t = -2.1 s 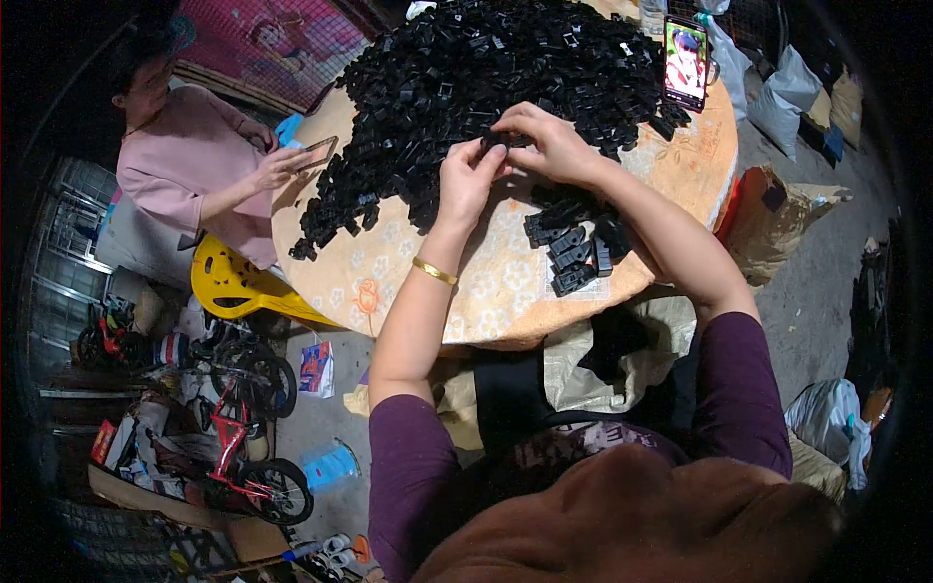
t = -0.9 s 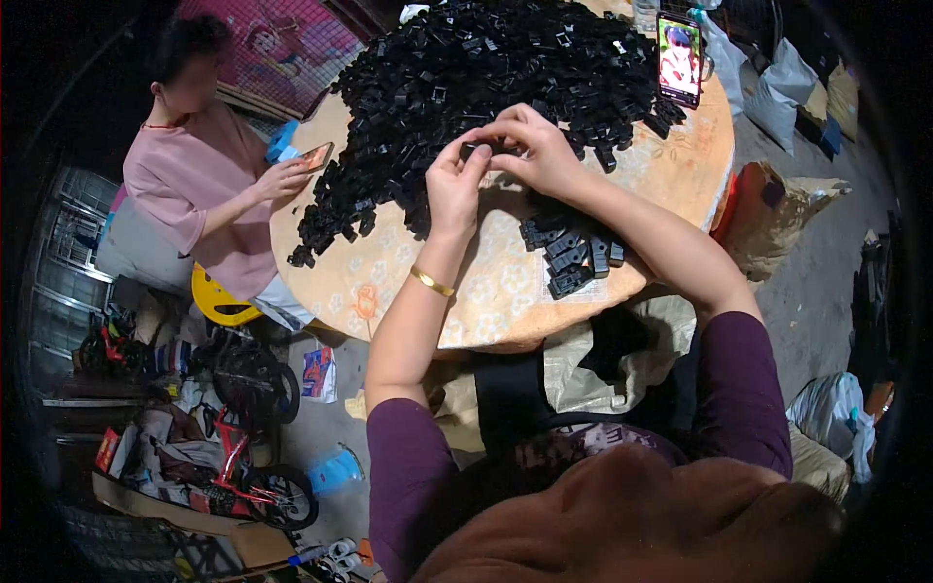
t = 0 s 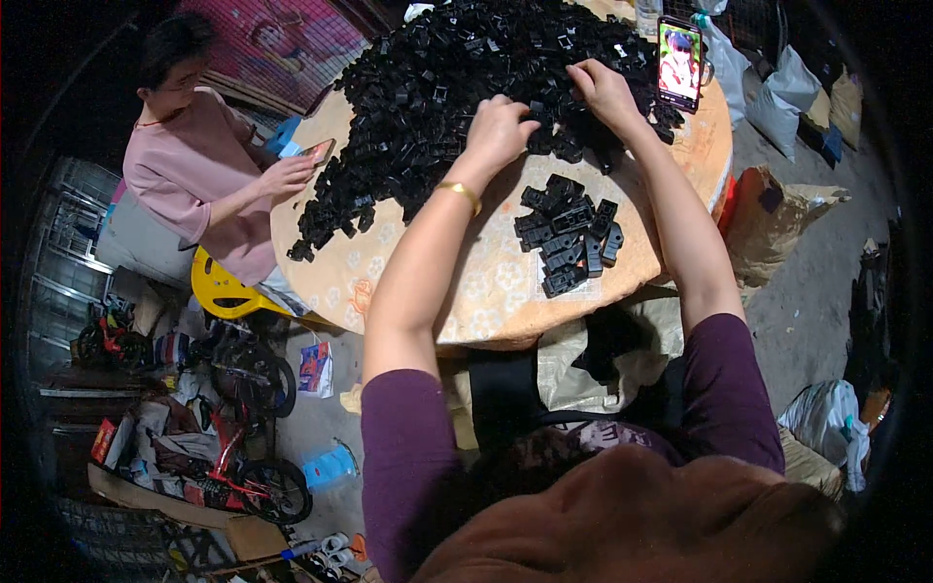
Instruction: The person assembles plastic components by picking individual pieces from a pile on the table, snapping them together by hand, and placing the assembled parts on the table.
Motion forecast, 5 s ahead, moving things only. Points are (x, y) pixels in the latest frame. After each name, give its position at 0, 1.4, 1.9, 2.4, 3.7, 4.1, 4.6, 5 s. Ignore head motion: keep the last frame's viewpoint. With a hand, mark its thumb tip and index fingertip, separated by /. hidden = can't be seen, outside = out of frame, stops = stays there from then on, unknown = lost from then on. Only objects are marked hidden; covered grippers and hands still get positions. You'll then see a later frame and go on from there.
black plastic buckle base: (574, 79) (491, 132) (499, 130) (491, 130) (495, 141) (576, 201) (569, 197) hidden
black plastic buckle base: hidden hidden hidden hidden hidden hidden (532, 132) (510, 125)
black plastic buckle lever: hidden hidden hidden hidden hidden hidden (449, 146) (483, 138)
left hand: (535, 124)/(526, 113) (465, 123)/(485, 129) (486, 122)/(497, 121) (477, 127)/(479, 109) (509, 131)/(511, 121) (585, 221)/(581, 183) (455, 154)/(447, 136) (481, 143)/(482, 135)
right hand: (567, 67)/(574, 70) (498, 143)/(493, 117) (499, 140)/(496, 118) (501, 139)/(496, 116) (507, 163)/(486, 128) (541, 118)/(535, 100) (538, 146)/(538, 133) (515, 135)/(506, 115)

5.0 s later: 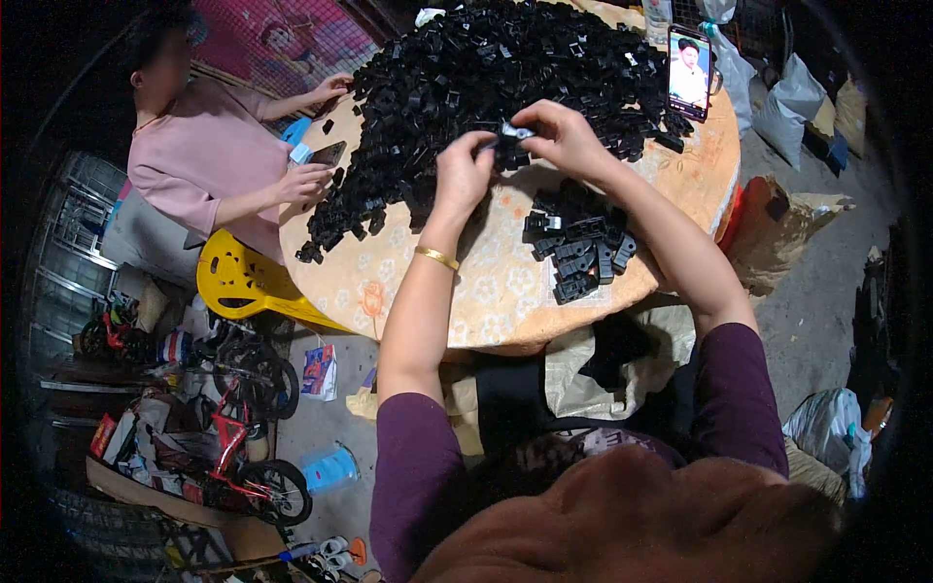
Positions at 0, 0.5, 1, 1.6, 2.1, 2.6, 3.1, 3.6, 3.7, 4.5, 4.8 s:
black plastic buckle base: (518, 131) (520, 121) (517, 133) (508, 138) (503, 131) (490, 145) (571, 193) (571, 208) (571, 208) hidden hidden
black plastic buckle base: hidden hidden hidden hidden hidden hidden hidden (552, 107) (544, 109) (506, 132) (503, 140)
black plastic buckle lever: hidden hidden hidden hidden hidden hidden hidden hidden (519, 156) (493, 140) hidden
left hand: (489, 149)/(490, 141) (497, 135)/(498, 126) (494, 133)/(496, 114) (501, 147)/(500, 123) (498, 139)/(492, 120) (508, 140)/(500, 125) (575, 207)/(574, 175) (519, 166)/(509, 153) (529, 167)/(517, 145) (509, 149)/(504, 139) (498, 144)/(497, 133)
right hand: (524, 141)/(515, 121) (524, 133)/(519, 109) (508, 148)/(505, 122) (509, 153)/(519, 151) (516, 143)/(513, 122) (509, 158)/(501, 135) (557, 105)/(548, 77) (551, 104)/(538, 90) (547, 108)/(533, 97) (519, 141)/(512, 124) (518, 152)/(513, 134)

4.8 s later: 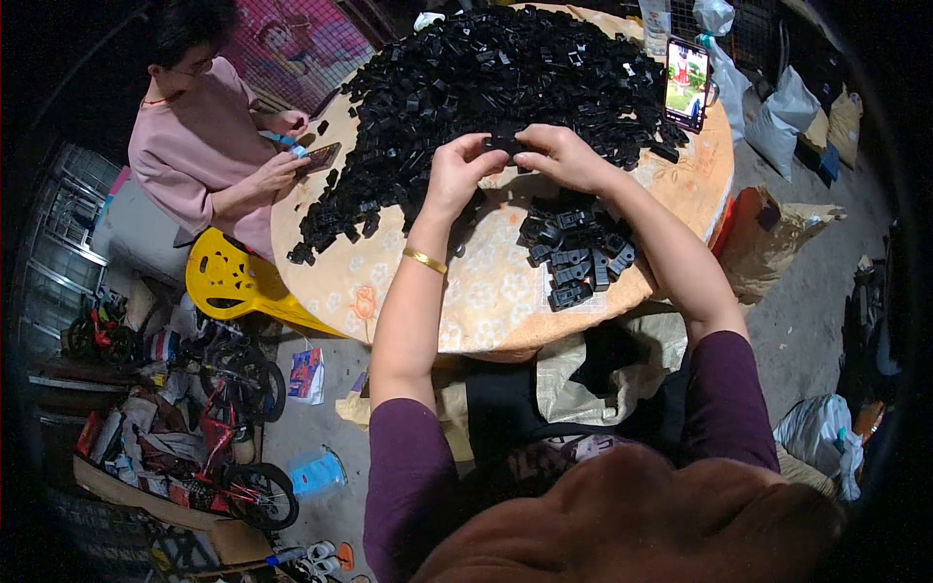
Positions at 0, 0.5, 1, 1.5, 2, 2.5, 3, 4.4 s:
black plastic buckle base: (504, 146) (502, 143) (501, 145) (569, 253) hidden hidden hidden hidden
black plastic buckle base: hidden hidden hidden (556, 151) (521, 131) (501, 154) (514, 161) (521, 148)
left hand: (499, 150)/(498, 138) (507, 157)/(499, 140) (513, 149)/(509, 129) (548, 164)/(547, 160) (493, 143)/(497, 132) (487, 133)/(506, 141) (511, 149)/(524, 159) (529, 171)/(511, 153)
right hand: (519, 158)/(513, 140) (519, 162)/(519, 141) (515, 157)/(507, 132) (563, 159)/(566, 149) (531, 138)/(519, 116) (522, 159)/(504, 147) (518, 168)/(496, 122) (534, 124)/(521, 100)

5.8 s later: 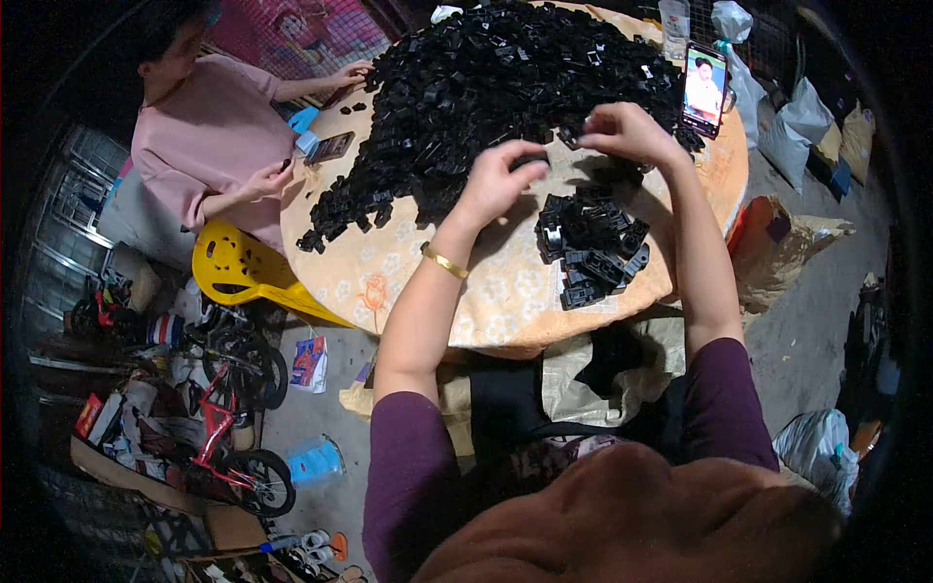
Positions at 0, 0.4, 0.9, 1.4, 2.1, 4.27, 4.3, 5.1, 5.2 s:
black plastic buckle: hidden (508, 154) (512, 237) stops
black plastic buckle base: hidden hidden (562, 139) (548, 130) (521, 150) (533, 143) (531, 143) (521, 143) (515, 140)
black plastic buckle lever: hidden hidden (491, 168) (509, 151) (507, 151) hidden hidden hidden hidden
left hand: (544, 169)/(545, 156) (505, 153)/(499, 153) (504, 184)/(497, 153) (514, 150)/(521, 143) (527, 147)/(525, 132) (527, 157)/(522, 142) (528, 156)/(523, 141) (525, 144)/(533, 139) (525, 142)/(531, 141)
right hand: (585, 149)/(586, 133) (583, 163)/(579, 149) (550, 124)/(557, 134) (555, 117)/(536, 120) (533, 159)/(521, 134) (546, 151)/(544, 130) (540, 154)/(539, 134) (532, 151)/(537, 133) (531, 150)/(530, 132)

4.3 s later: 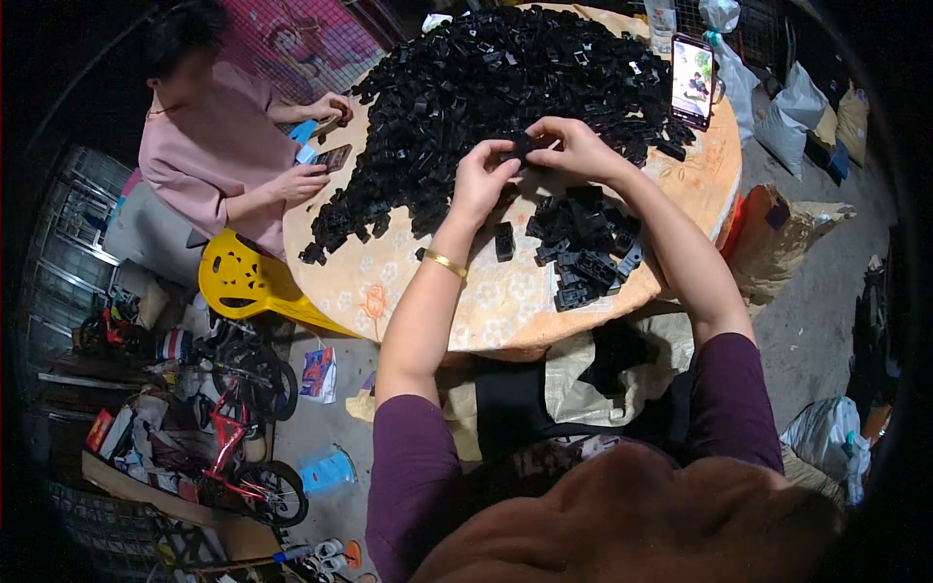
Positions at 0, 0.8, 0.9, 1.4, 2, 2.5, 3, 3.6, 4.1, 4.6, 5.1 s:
black plastic buckle base: hidden hidden hidden hidden hidden (552, 125) (533, 137) (506, 164) (509, 172) (502, 157) (548, 217)
left hand: (518, 160)/(513, 146) (514, 149)/(522, 144) (513, 147)/(519, 146) (509, 149)/(502, 130) (535, 168)/(530, 146) (511, 157)/(500, 143) (533, 154)/(520, 135) (488, 148)/(502, 149) (493, 148)/(518, 169) (513, 154)/(511, 151) (524, 195)/(522, 170)
right hand: (530, 158)/(528, 138) (521, 155)/(526, 138) (520, 155)/(518, 136) (521, 152)/(521, 134) (545, 140)/(542, 122) (546, 134)/(548, 117) (536, 143)/(527, 123) (522, 166)/(508, 147) (524, 176)/(513, 158) (534, 142)/(525, 121) (546, 186)/(541, 177)

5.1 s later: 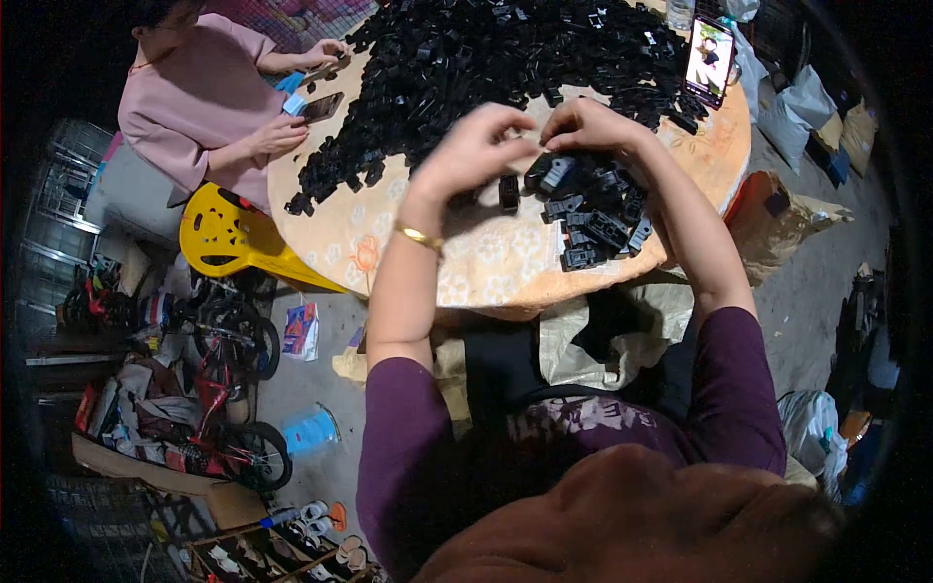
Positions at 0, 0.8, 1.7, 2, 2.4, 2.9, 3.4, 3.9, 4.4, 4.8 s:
black plastic buckle base: hidden (556, 104) (522, 106) (513, 111) (506, 121) hidden hidden hidden hidden hidden
black plastic buckle base: hidden hidden hidden hidden hidden (578, 108) (563, 75) (538, 79) (523, 100) (518, 97)
left hand: (533, 150)/(530, 124) (506, 135)/(503, 118) (528, 122)/(518, 103) (514, 112)/(513, 99) (508, 103)/(509, 94) (557, 116)/(575, 121) (550, 109)/(560, 99) (529, 98)/(528, 77) (520, 108)/(532, 98) (526, 108)/(522, 88)
right hand: (551, 143)/(546, 134) (572, 118)/(570, 101) (534, 111)/(527, 90) (527, 124)/(527, 106) (553, 79)/(553, 64) (582, 117)/(589, 104) (569, 79)/(573, 70) (546, 88)/(541, 65) (534, 108)/(522, 85) (533, 104)/(530, 83)

